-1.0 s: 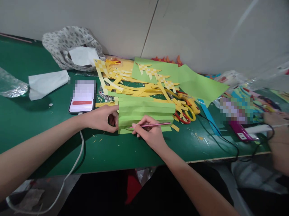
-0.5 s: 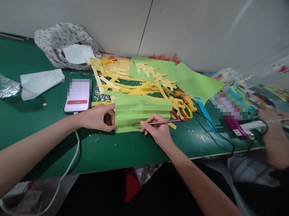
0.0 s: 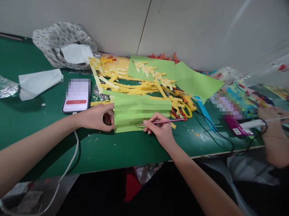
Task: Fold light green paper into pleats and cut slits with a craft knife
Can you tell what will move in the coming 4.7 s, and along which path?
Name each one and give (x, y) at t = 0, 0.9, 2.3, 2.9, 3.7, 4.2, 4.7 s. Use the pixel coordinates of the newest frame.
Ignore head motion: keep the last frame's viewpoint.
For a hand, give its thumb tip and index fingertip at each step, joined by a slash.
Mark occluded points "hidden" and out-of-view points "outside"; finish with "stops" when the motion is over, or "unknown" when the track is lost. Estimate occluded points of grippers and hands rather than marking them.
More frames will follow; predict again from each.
pink craft knife: (163, 122) (141, 123) (163, 122) (173, 122) (180, 122) (165, 125) (165, 123)
right hand: (142, 121)/(149, 125) (124, 123)/(130, 127) (144, 122)/(151, 125) (154, 121)/(160, 124) (161, 121)/(167, 124) (145, 123)/(152, 126) (147, 122)/(153, 125)

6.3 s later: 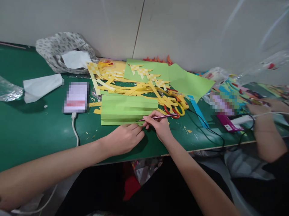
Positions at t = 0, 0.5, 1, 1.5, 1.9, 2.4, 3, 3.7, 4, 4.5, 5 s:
pink craft knife: (158, 118) (166, 120) (162, 122) (163, 122) (163, 122) (163, 121) (164, 122) (165, 121) (167, 122) (177, 123) (174, 124)
right hand: (143, 116)/(149, 120) (150, 119)/(155, 122) (146, 121)/(149, 123) (147, 120)/(151, 123) (147, 120)/(151, 123) (148, 120)/(152, 123) (148, 120)/(152, 123) (149, 119)/(154, 124) (151, 119)/(156, 123) (161, 120)/(165, 124) (157, 122)/(161, 125)

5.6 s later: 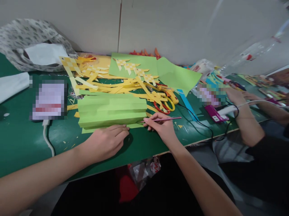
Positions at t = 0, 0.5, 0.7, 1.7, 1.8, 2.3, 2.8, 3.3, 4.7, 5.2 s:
pink craft knife: (160, 120) (171, 119) (162, 122) (157, 120) (153, 122) (156, 120) (153, 120) (154, 120) (131, 124) (128, 113)
right hand: (143, 119)/(148, 122) (154, 117)/(160, 120) (144, 120)/(149, 123) (141, 120)/(146, 122) (137, 121)/(142, 123) (139, 119)/(144, 122) (137, 120)/(143, 122) (136, 120)/(142, 123) (124, 119)/(120, 119) (120, 116)/(123, 109)

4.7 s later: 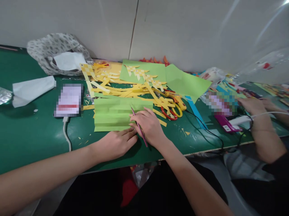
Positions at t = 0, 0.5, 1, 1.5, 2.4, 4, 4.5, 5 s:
pleated light green paper sheet: (123, 115) (122, 115) (122, 113) (129, 103) (141, 107) (175, 73) (155, 106) (143, 125)
pink craft knife: (140, 127) (137, 116) (130, 117) (144, 109) (141, 112) (171, 103) hidden hidden
left hand: (132, 141)/(136, 137) (131, 141)/(136, 138) (135, 143)/(137, 142) (127, 115)/(127, 111) (123, 112)/(124, 119) (107, 103)/(101, 80) (115, 115)/(119, 95) (119, 126)/(124, 98)
right hand: (133, 122)/(129, 122) (129, 118)/(132, 113) (119, 119)/(123, 113) (133, 105)/(139, 104) (130, 109)/(135, 107) (151, 105)/(157, 105) unknown

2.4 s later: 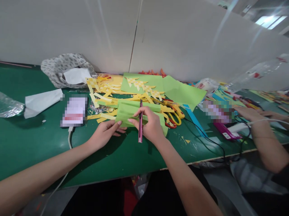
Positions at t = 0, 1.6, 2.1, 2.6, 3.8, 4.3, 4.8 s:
pleated light green paper sheet: (140, 116) (168, 88) (153, 116) (143, 133) (125, 120) (125, 119) (126, 111)
pink craft knife: (141, 121) (167, 113) hidden hidden (131, 130) (135, 125) (160, 113)
left hand: (124, 122)/(125, 128) (109, 113)/(105, 93) (116, 124)/(120, 106) (121, 134)/(125, 109) (110, 108)/(117, 111) (117, 115)/(120, 118) (110, 107)/(114, 110)
right hand: (131, 119)/(135, 117) (149, 115)/(154, 115) unknown

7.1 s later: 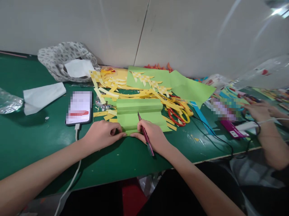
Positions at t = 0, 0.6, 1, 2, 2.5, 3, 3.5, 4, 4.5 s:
pink craft knife: (146, 134) (149, 131) (170, 128) (152, 150) (154, 152) (180, 142) (161, 137) (156, 133) (152, 132)
left hand: (125, 133)/(118, 135) (126, 133)/(116, 136) (125, 133)/(113, 137) (124, 141)/(135, 137) (126, 143)/(133, 138) (126, 143)/(133, 138) (127, 147)/(135, 139) (121, 125)/(115, 125) (124, 125)/(118, 124)
right hand: (131, 133)/(139, 132) (136, 131)/(145, 128) (157, 125)/(165, 125) (145, 146)/(145, 148) (144, 149)/(146, 149) (170, 136)/(174, 140) (152, 133)/(155, 134) (152, 132)/(152, 131) (150, 132)/(148, 130)

